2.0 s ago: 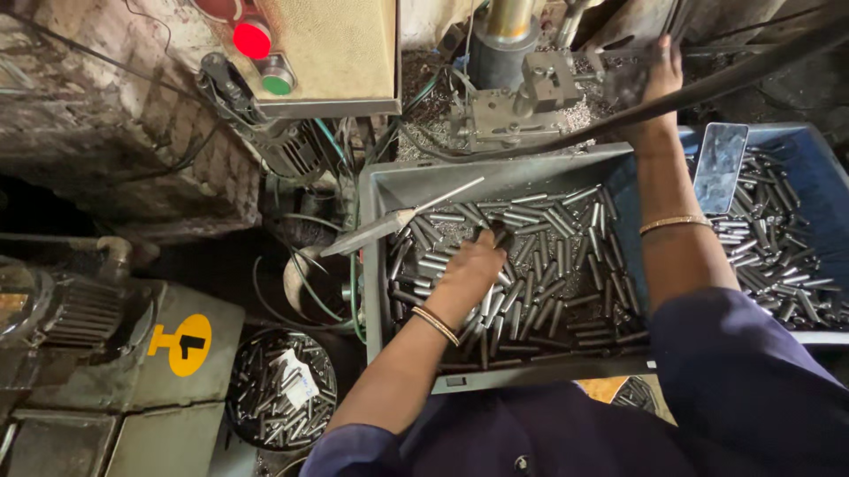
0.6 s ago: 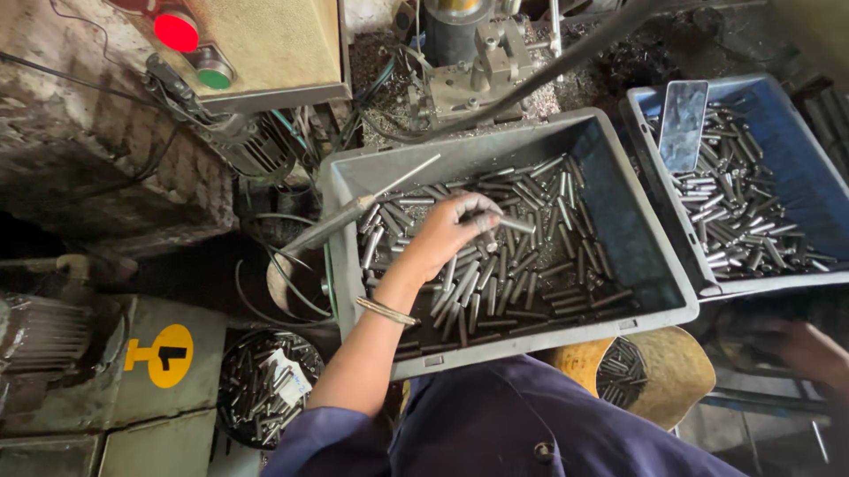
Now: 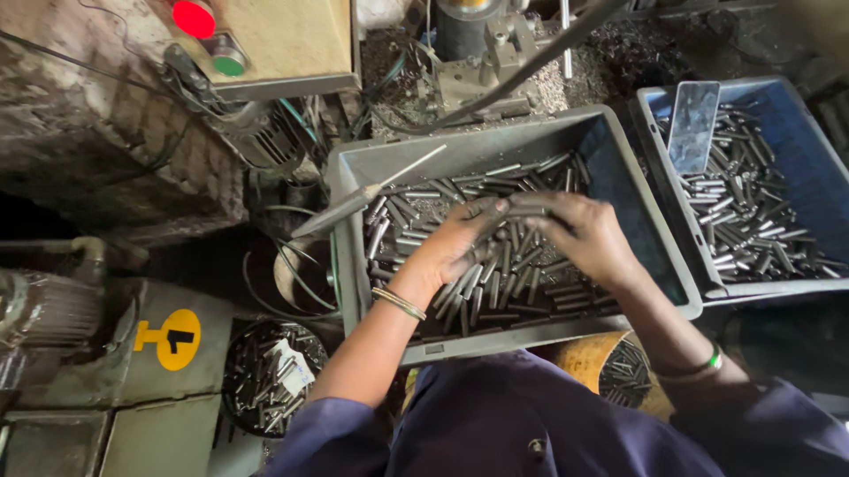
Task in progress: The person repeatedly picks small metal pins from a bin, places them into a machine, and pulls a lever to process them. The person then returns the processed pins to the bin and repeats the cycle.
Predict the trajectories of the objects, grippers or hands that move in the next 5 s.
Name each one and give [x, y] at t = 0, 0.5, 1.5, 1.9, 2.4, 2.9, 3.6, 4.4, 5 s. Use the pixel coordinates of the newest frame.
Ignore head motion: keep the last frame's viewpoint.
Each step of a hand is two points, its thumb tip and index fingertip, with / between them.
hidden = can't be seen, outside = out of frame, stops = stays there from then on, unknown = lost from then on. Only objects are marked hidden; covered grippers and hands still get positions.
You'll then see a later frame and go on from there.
metal T-bar vise handle: [566, 42] [563, 30] [559, 18] [566, 28] [554, 51] stops
handful of steel pins: hidden hidden hidden hidden hidden hidden [448, 235] [453, 235] [471, 253]
steel pin: [527, 211] [526, 27] hidden hidden hidden hidden hidden hidden hidden
left hand: [499, 209]/[508, 211] [501, 252]/[498, 232] [301, 85]/[283, 64] [303, 93]/[299, 89] [313, 101]/[306, 94] [305, 128]/[296, 112] [469, 283]/[457, 243] [470, 285]/[461, 246] [468, 270]/[465, 248]
right hand: [530, 225]/[520, 198] [527, 27]/outside outside outside/[600, 2] [536, 4]/outside [550, 46]/outside [580, 207]/[586, 184] stops

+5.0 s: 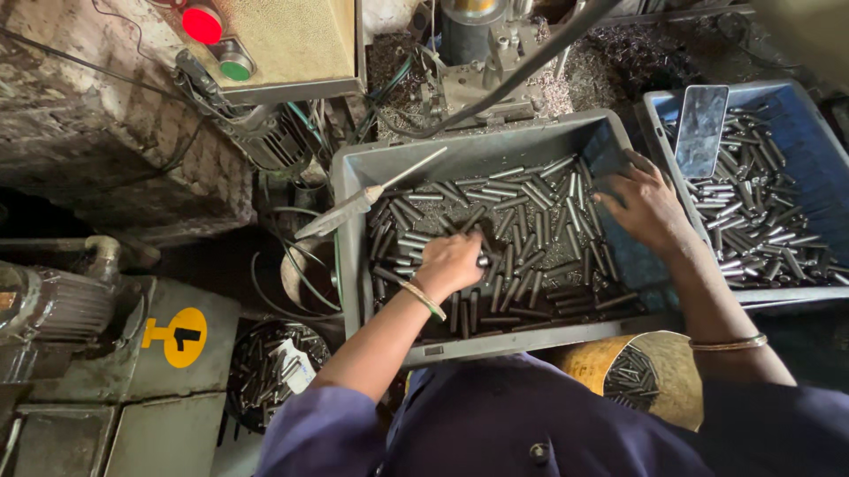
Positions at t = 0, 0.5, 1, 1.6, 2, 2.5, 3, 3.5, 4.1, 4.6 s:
metal T-bar vise handle: [566, 45] [577, 30] [575, 28] [580, 33] [563, 22] [563, 22] [563, 22] [563, 22] [569, 33] [572, 40]
handful of steel pins: [478, 252] [490, 249] [483, 224] [480, 221] [478, 216] [474, 215] [489, 219] [483, 214] [493, 257] [483, 246]
steel pin: hidden hidden hidden hidden hidden hidden hidden [510, 184] [527, 35] hidden
left hand: [474, 269]/[472, 246] [490, 262]/[489, 238] [478, 249]/[489, 233] [474, 244]/[486, 226] [484, 224]/[478, 208] [482, 227]/[483, 205] [499, 228]/[503, 203] [495, 223]/[494, 203] [499, 277]/[495, 260] [491, 255]/[492, 240]
right hand: [596, 197]/[597, 177] [573, 6]/outside outside/[587, 11] [616, 12]/[599, 18] [513, 40]/[521, 37] [646, 161]/[641, 163] [766, 282]/[764, 262] [513, 186]/[509, 164] [532, 35]/[547, 20] outside/[577, 3]

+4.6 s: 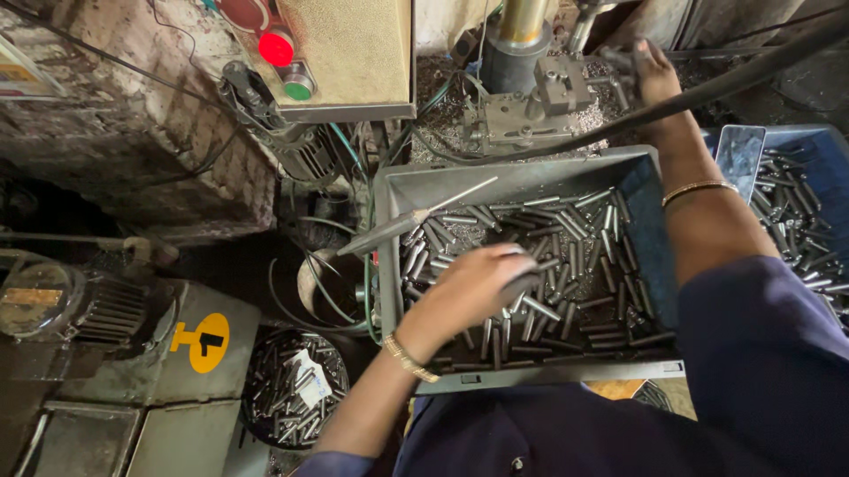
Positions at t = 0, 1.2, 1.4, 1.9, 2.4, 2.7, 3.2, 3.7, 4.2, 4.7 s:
handful of steel pins: hidden hidden hidden hidden hidden hidden [513, 278] [521, 287] [520, 289] [530, 260]
left hand: [531, 286]/[532, 270] [357, 129]/[341, 108] [363, 134]/[349, 116] [367, 132]/[361, 128] [370, 159]/[362, 139] [510, 316]/[509, 277] [525, 310]/[527, 287] [531, 314]/[538, 299] [514, 315]/[535, 292] [524, 279]/[529, 258]
right hand: [636, 35]/[620, 45] [632, 54]/[657, 8] [674, 25]/[697, 20] [574, 54]/[617, 17] [615, 117]/[634, 84] [632, 221]/[644, 176] [622, 219]/[634, 185] [625, 221]/[637, 191] [625, 220]/[638, 194] [616, 106]/[625, 89]

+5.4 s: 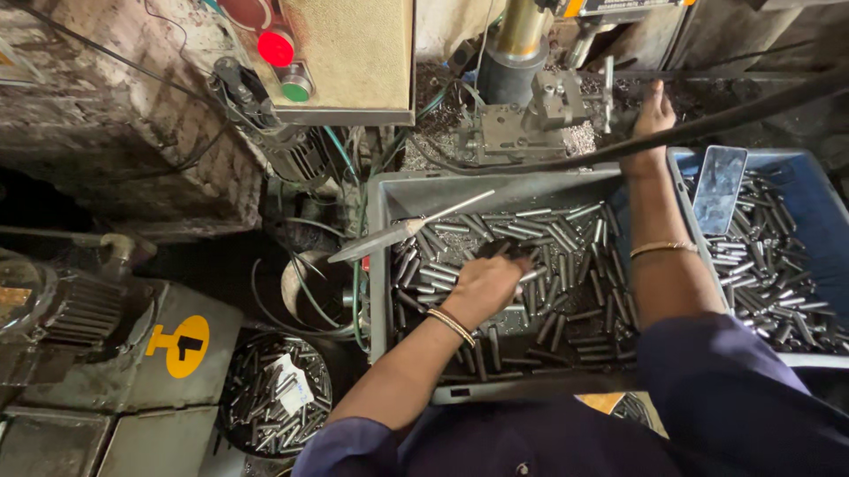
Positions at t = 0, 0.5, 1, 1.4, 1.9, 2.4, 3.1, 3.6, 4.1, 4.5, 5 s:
metal T-bar vise handle: [608, 94] [617, 100] [615, 99] [613, 99] [613, 99] [613, 99] [614, 98] [614, 97] [631, 95] [624, 95] hidden
handful of steel pins: [515, 257] [516, 266] [509, 261] [515, 259] [543, 260] [540, 276] [515, 261] hidden hidden hidden hidden
steel pin: hidden hidden hidden hidden hidden [562, 272] [577, 85] hidden hidden hidden hidden
left hand: [511, 282]/[519, 274] [525, 290]/[523, 271] [524, 288]/[521, 264] [523, 278]/[526, 253] [559, 282]/[551, 248] [553, 291]/[552, 256] [527, 290]/[530, 264] [392, 152]/[388, 139] [349, 128]/[337, 106] [360, 135]/[354, 126] [363, 140]/[356, 133]
right hand: [667, 65]/[646, 70] [657, 66]/[622, 84] [558, 93]/[562, 85] [654, 149]/[643, 153] [787, 400]/[793, 396] [560, 287]/[563, 262] [577, 87]/[599, 71] [619, 63]/[608, 58] [675, 22]/[665, 8] [658, 36]/[651, 38] [585, 60]/[626, 56]

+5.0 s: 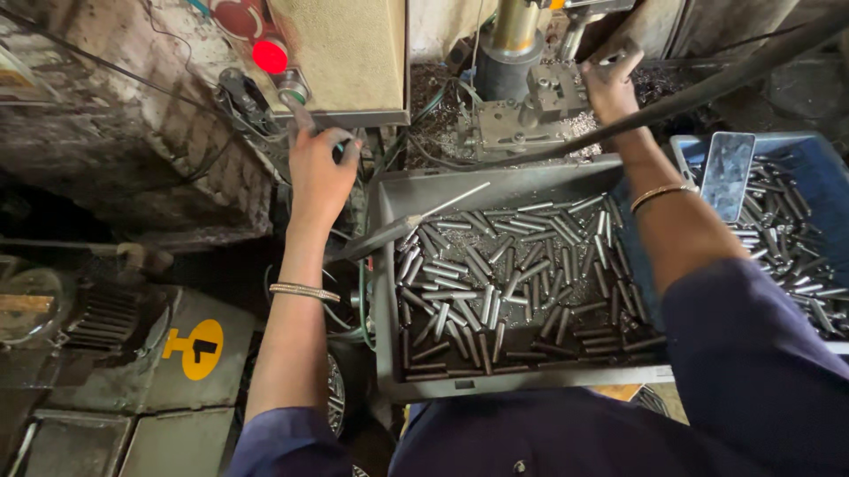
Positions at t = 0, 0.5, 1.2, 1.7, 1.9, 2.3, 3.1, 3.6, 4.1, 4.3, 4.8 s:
metal T-bar vise handle: hidden hidden [601, 112] [601, 112] [601, 112] [601, 112] [614, 94] [614, 96] [611, 95] [614, 96] [628, 95]
handful of steel pins: hidden hidden hidden [475, 273] [469, 267] [476, 265] [511, 261] [502, 255] [509, 264] stops
left hand: [359, 142]/[351, 136] [351, 144]/[346, 141] [520, 315]/[498, 288] [490, 327]/[484, 273] [491, 327]/[477, 269] [473, 291]/[476, 281] [507, 283]/[512, 268] [500, 278]/[508, 270] [505, 281]/[511, 276] [513, 283]/[512, 276] [513, 286]/[510, 271]
right hand: [576, 53]/[617, 47] [590, 93]/[575, 64] [634, 231]/[657, 181] [629, 233]/[655, 183] [630, 233]/[655, 180] [632, 233]/[655, 180] [619, 87]/[620, 70] [682, 49]/[646, 70] [678, 50]/[646, 62] [673, 50]/[642, 61] [560, 88]/[568, 83]

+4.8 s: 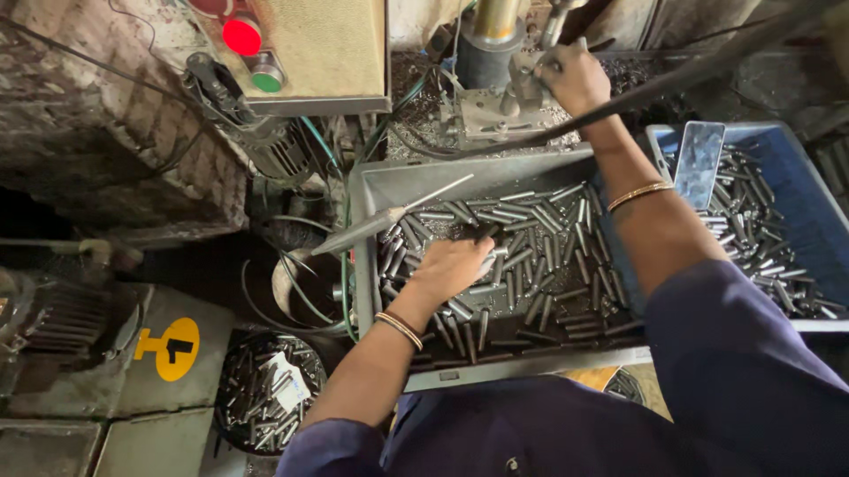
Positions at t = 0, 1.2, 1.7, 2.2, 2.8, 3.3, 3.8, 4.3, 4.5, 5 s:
metal T-bar vise handle: [581, 50] [581, 50] [581, 50] [581, 50] [601, 73] [604, 72] [604, 74] [601, 68] [601, 66] [599, 61]
handful of steel pins: [483, 244] [510, 247] [495, 260] [504, 252] hidden hidden hidden hidden hidden hidden
steel pin: hidden hidden [585, 107] [541, 68] hidden hidden hidden hidden hidden hidden
left hand: [490, 263]/[487, 249] [526, 260]/[522, 235] [491, 272]/[501, 261] [504, 263]/[516, 247] [316, 123]/[302, 97] [330, 127]/[321, 111] [330, 131]/[320, 120] [338, 129]/[332, 123] [342, 122]/[338, 117] [403, 204]/[397, 184]
right hand: [534, 67]/[541, 62] [634, 283]/[634, 254] [580, 105]/[590, 93] [545, 70]/[552, 63] [628, 23]/[596, 47] [644, 2]/[618, 26] [709, 5]/outside [565, 46]/[619, 1] [562, 41]/[604, 8] [620, 145]/[635, 100]

